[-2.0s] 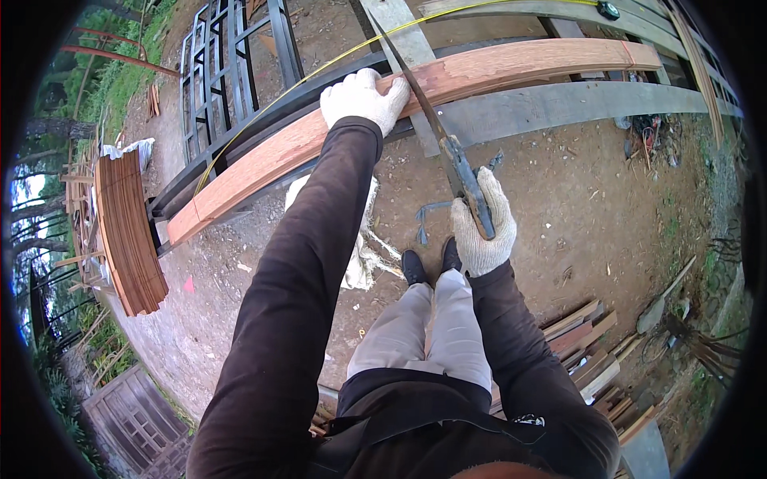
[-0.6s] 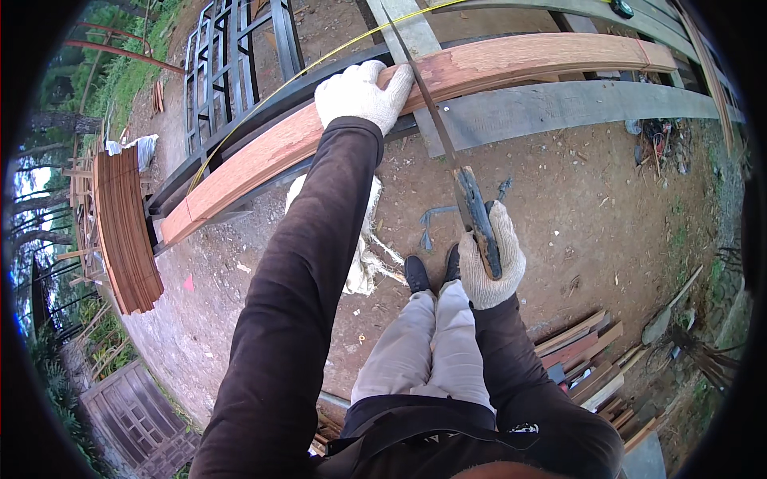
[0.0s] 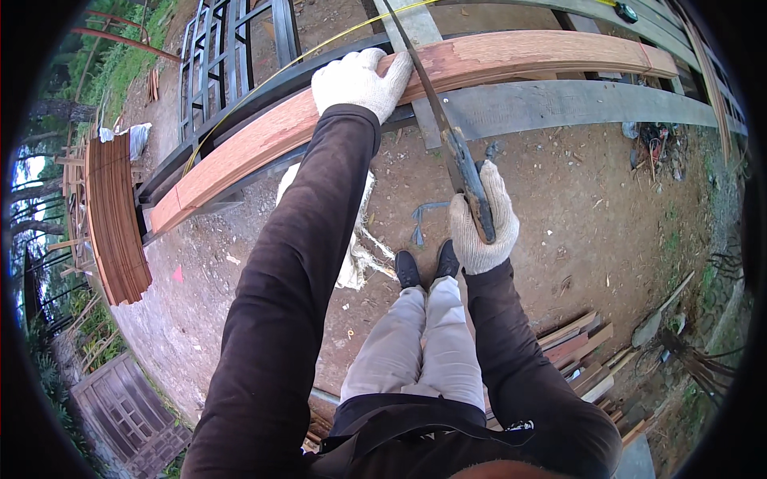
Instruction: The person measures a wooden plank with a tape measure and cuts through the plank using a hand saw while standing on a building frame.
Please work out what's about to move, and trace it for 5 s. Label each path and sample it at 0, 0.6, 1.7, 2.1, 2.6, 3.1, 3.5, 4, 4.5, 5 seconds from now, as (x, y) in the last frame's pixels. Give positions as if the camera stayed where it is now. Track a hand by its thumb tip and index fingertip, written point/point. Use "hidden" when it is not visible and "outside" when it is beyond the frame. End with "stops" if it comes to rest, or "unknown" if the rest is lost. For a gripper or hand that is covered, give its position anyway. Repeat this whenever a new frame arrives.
hand saw: (446, 129) (455, 175) (440, 115) (442, 108) (448, 143) (459, 199) (456, 199) (450, 157) (438, 99) (442, 151)
left hand: (407, 63)/(378, 63) (395, 105)/(367, 69) (403, 106)/(376, 69) (404, 105)/(378, 68) (400, 107)/(374, 71) (394, 105)/(368, 70) (394, 107)/(367, 71) (399, 105)/(374, 71) (405, 107)/(380, 75) (399, 110)/(373, 72)
right hand: (458, 208)/(484, 175) (460, 242)/(484, 214) (452, 193)/(477, 159) (451, 189)/(476, 157) (458, 215)/(480, 185) (466, 248)/(480, 226) (465, 255)/(482, 228) (460, 224)/(480, 194) (453, 181)/(475, 149) (459, 226)/(479, 194)

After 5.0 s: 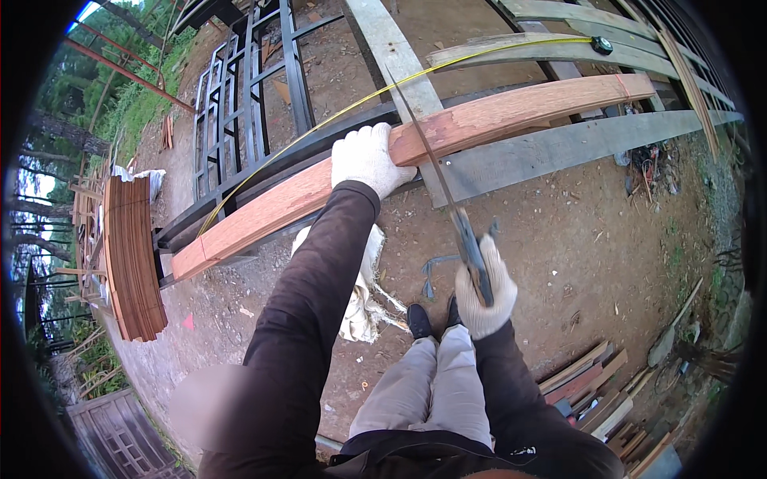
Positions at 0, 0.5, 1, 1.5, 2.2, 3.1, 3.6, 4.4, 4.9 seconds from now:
hand saw: (453, 206) (471, 255) (459, 202) (450, 169) (451, 168) (451, 164) (468, 255) (469, 259) (462, 220)
right hand: (470, 272)/(486, 243) (481, 297)/(494, 271) (474, 261)/(491, 231) (471, 242)/(488, 212) (467, 228)/(483, 200) (471, 241)/(487, 213) (476, 298)/(488, 277) (483, 299)/(490, 280) (474, 267)/(486, 245)

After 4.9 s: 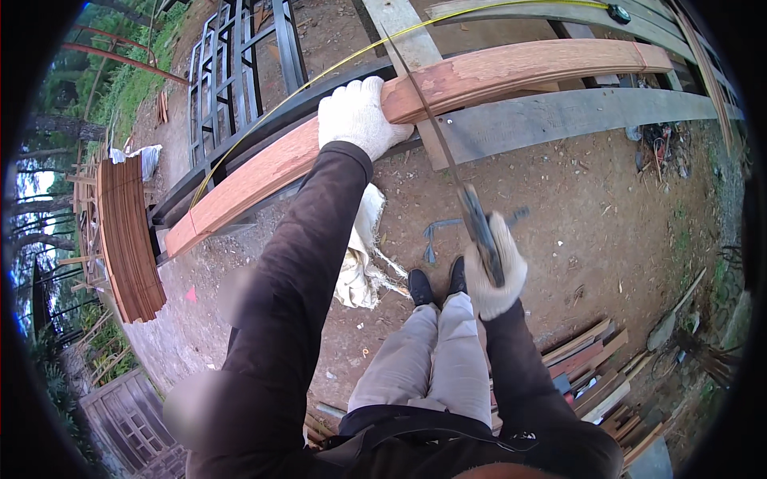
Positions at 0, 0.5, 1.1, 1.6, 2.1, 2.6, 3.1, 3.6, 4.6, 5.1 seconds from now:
hand saw: (459, 183) (442, 120) (470, 221) (452, 151) (436, 132) (454, 204) (455, 209) (445, 134) (463, 229) (445, 145)
left hand: (407, 126)/(380, 92) (411, 125)/(385, 89) (401, 125)/(373, 92) (409, 124)/(382, 87) (404, 128)/(376, 89) (389, 127)/(361, 87) (387, 129)/(360, 86) (396, 125)/(369, 83) (387, 127)/(360, 86) (394, 126)/(369, 84)
right hand: (472, 235)/(485, 211) (465, 198)/(484, 168) (479, 266)/(493, 241) (472, 215)/(488, 185) (454, 218)/(477, 178) (460, 264)/(474, 225) (465, 269)/(484, 234) (456, 222)/(477, 182) (470, 277)/(489, 242) (455, 223)/(473, 185)

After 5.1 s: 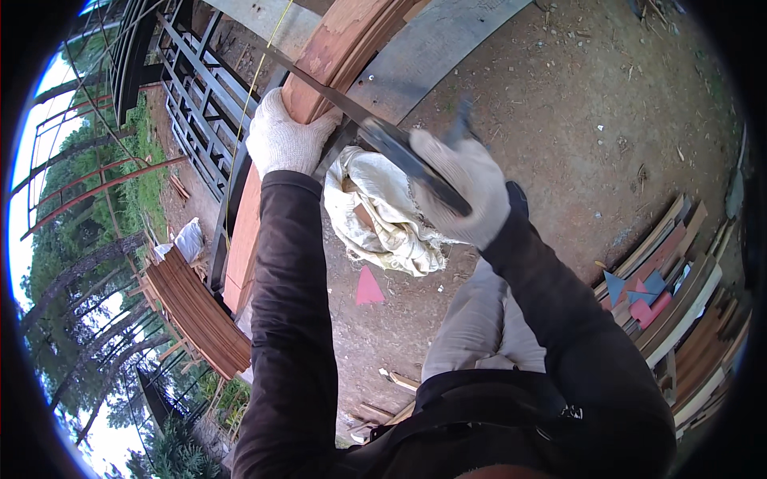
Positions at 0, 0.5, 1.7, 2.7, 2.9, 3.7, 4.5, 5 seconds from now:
hand saw: (362, 117) (352, 112) (373, 130) (388, 141) (407, 165) (429, 189) (436, 192) (368, 121)
right hand: (427, 189)/(417, 141) (427, 189)/(418, 140) (445, 212)/(439, 164) (446, 196)/(432, 152) (459, 221)/(454, 177) (465, 227)/(460, 184) (469, 235)/(466, 193) (426, 187)/(417, 140)

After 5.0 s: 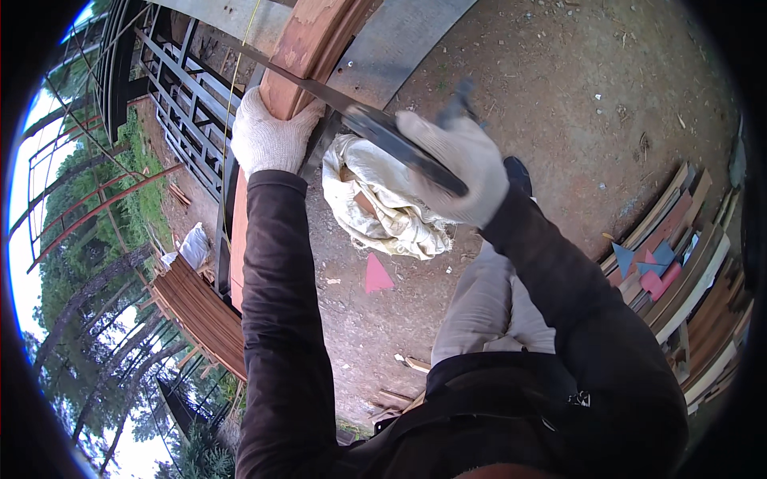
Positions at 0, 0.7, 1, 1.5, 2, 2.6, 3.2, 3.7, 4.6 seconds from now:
hand saw: (350, 109) (433, 178) (407, 163) (416, 166) (337, 97) (432, 179) (335, 101) (407, 157) (423, 172)
right hand: (418, 171)/(404, 123) (471, 221)/(467, 174) (460, 207)/(449, 161) (462, 206)/(449, 162) (420, 172)/(405, 115) (470, 221)/(465, 175) (418, 169)/(404, 116) (464, 205)/(455, 158) (469, 210)/(457, 170)

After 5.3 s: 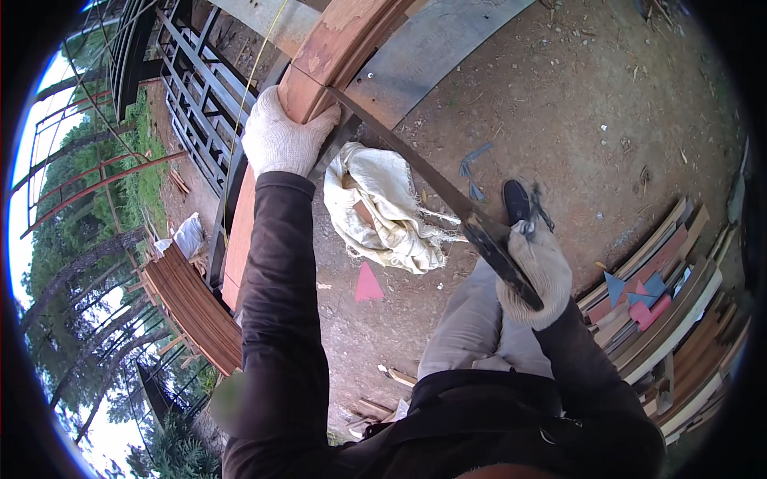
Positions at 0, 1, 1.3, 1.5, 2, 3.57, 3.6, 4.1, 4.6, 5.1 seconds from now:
hand saw: (446, 194) (370, 112) (393, 128) (437, 184) (439, 182) (417, 151) (400, 129) (485, 202) (461, 191) (463, 199)
left hand: (333, 112)/(283, 92) (340, 105)/(290, 86) (342, 105)/(291, 86) (335, 107)/(284, 92) (334, 111)/(284, 91) (336, 105)/(283, 85) (338, 102)/(286, 82) (348, 107)/(300, 83) (320, 84)/(318, 89) (335, 88)/(347, 92)
right hand: (481, 234)/(481, 192) (449, 195)/(437, 148) (449, 199)/(446, 147) (478, 231)/(476, 188) (483, 236)/(487, 191) (479, 221)/(480, 187) (463, 204)/(464, 166) (511, 257)/(519, 216) (516, 261)/(519, 217) (512, 288)/(514, 240)

